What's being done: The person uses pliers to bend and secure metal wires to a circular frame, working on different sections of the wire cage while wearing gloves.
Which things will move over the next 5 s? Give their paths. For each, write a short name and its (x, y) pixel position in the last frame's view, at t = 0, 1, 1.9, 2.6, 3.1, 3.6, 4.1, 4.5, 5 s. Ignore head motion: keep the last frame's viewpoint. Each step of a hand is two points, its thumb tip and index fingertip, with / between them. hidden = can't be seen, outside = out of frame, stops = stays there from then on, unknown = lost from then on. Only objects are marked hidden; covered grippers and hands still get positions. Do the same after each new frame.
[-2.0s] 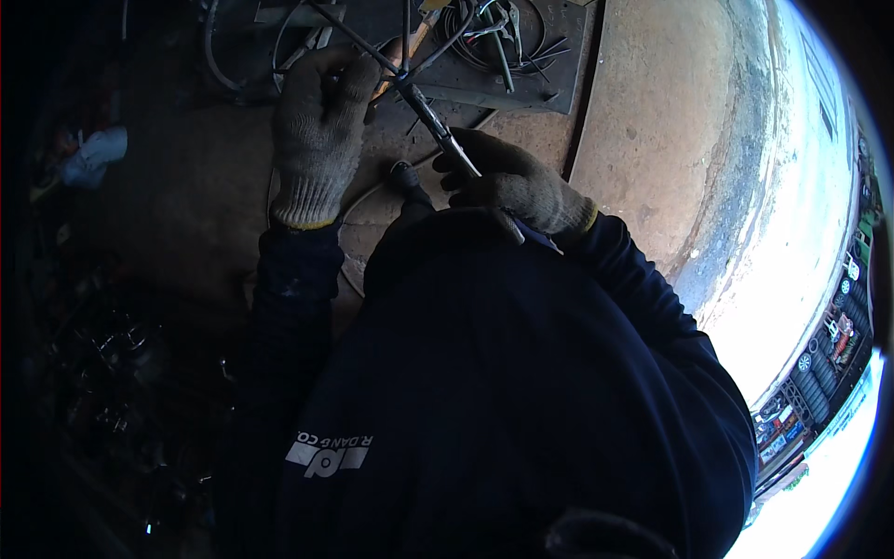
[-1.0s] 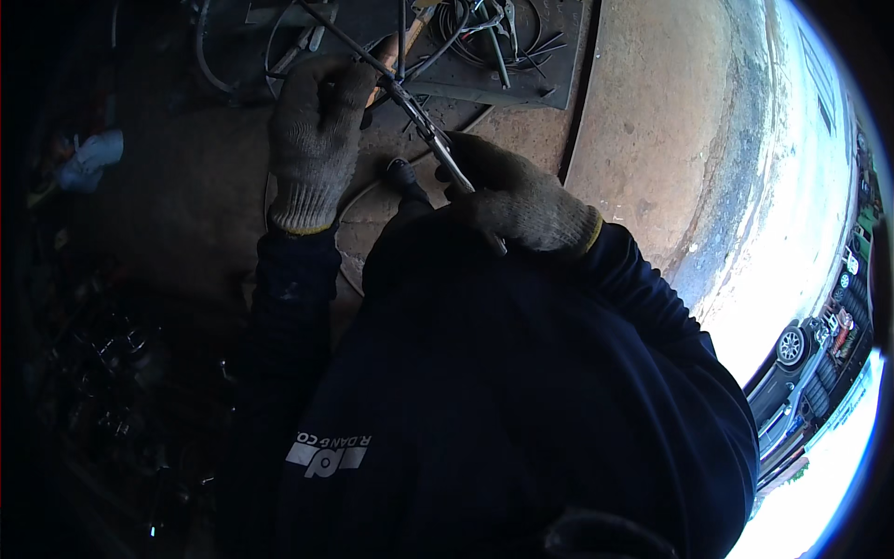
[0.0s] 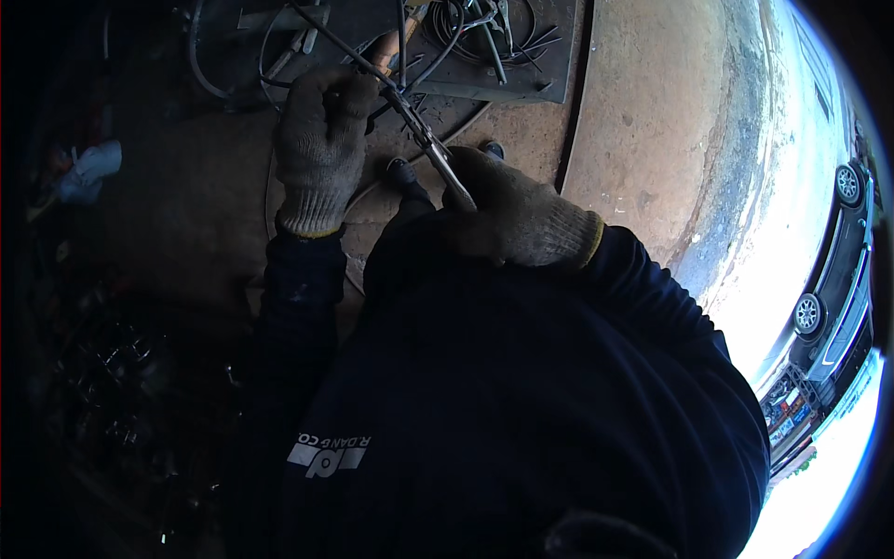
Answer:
silver locking pliers: (432, 148) (436, 147) (438, 149) (444, 149) (443, 145) (444, 147) (435, 152) (443, 169) (442, 160)
wire cage with circular frame: (363, 46) (365, 46) (363, 43) (365, 41) (367, 36) (367, 42) (358, 56) (343, 55) (305, 19)
left hand: (372, 84)/(350, 79) (377, 85)/(353, 79) (373, 83)/(352, 81) (386, 87)/(363, 83) (383, 87)/(362, 82) (365, 101)/(323, 83) (496, 191)/(479, 179) (515, 230)/(501, 182) (526, 228)/(485, 170)
right hand: (453, 233)/(442, 163) (451, 218)/(438, 140) (465, 231)/(464, 171) (463, 225)/(468, 182) (458, 218)/(469, 180) (463, 215)/(469, 180) (441, 229)/(441, 178) (453, 249)/(450, 183) (456, 249)/(460, 177)

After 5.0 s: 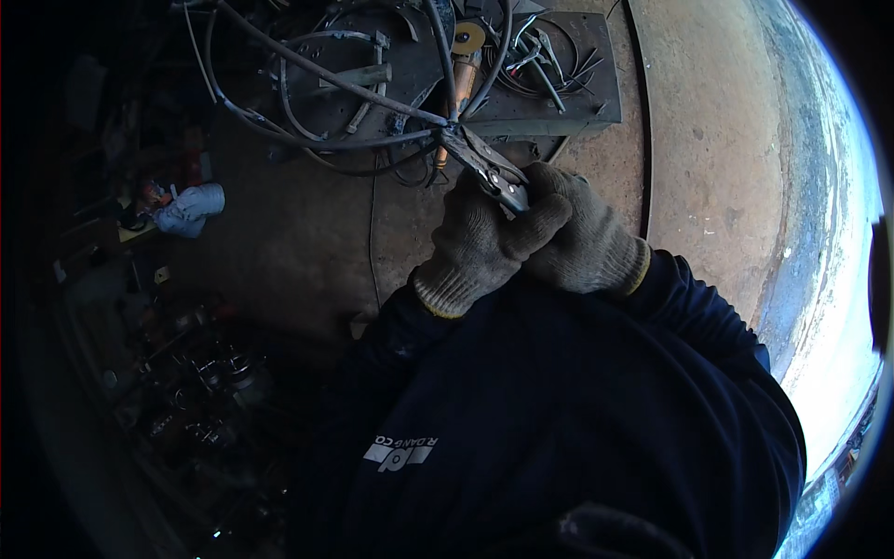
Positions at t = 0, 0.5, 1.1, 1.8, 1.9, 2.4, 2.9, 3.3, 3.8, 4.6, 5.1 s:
silver locking pliers: (490, 172) (467, 158) (454, 165) (469, 166) (481, 165) (520, 184) (530, 179) (536, 185) (535, 179) (489, 162) (443, 173)
wire cage with circular frame: (363, 77) (349, 65) (330, 66) (356, 70) (375, 63) (424, 99) (435, 106) (441, 114) (443, 108) (361, 92) (300, 106)
left hand: (569, 220)/(529, 177) (545, 199)/(520, 171) (522, 202)/(523, 167) (533, 223)/(494, 190) (487, 223)/(433, 188) (468, 172)/(445, 100) (473, 171)/(479, 115) (483, 180)/(483, 124) (475, 169)/(482, 115) (525, 205)/(485, 154) (510, 190)/(510, 155)
right hand: (512, 246)/(510, 186) (494, 246)/(490, 172) (478, 237)/(480, 155) (485, 250)/(484, 177) (504, 244)/(505, 188) (550, 248)/(540, 206) (556, 229)/(557, 199) (560, 233)/(563, 208) (559, 220)/(561, 200) (515, 214)/(518, 181) (476, 231)/(468, 161)

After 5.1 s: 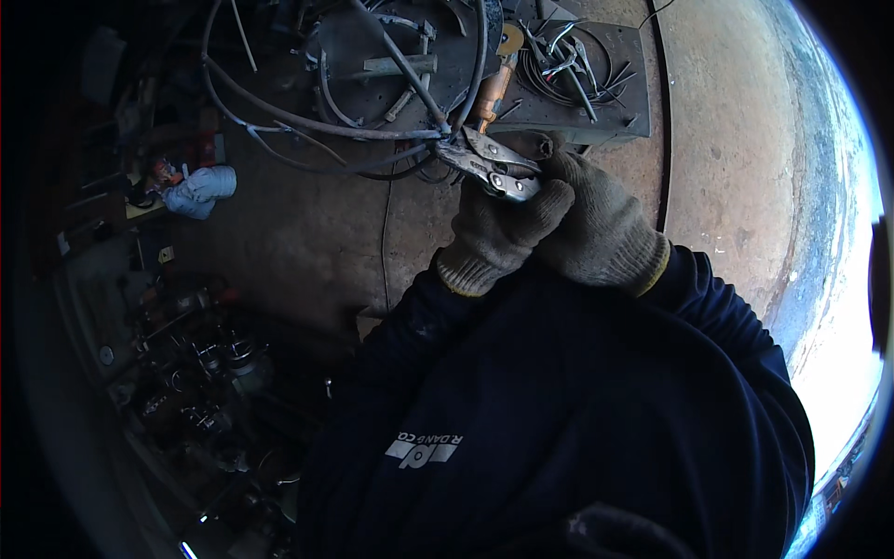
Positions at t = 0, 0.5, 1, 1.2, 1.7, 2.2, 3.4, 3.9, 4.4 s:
silver locking pliers: (496, 168) (501, 174) (520, 183) (531, 196) (525, 187) (532, 150) (552, 156) (538, 137) (547, 140)
wire cage with circular frame: (352, 81) (338, 71) (352, 106) (355, 127) (369, 148) (426, 130) (513, 183) (478, 20) (495, 24)
left hand: (560, 192)/(566, 157) (563, 201)/(580, 170) (571, 209)/(572, 165) (563, 210)/(586, 183) (520, 186)/(551, 177) (547, 154)/(558, 122) (568, 149)/(577, 129) (583, 157)/(575, 151) (590, 164)/(577, 150)
right hand: (523, 229)/(520, 159) (529, 229)/(537, 153) (530, 224)/(522, 153) (534, 233)/(522, 162) (528, 194)/(511, 155) (523, 145)/(512, 110) (532, 158)/(525, 121) (529, 238)/(531, 178) (532, 229)/(533, 167)

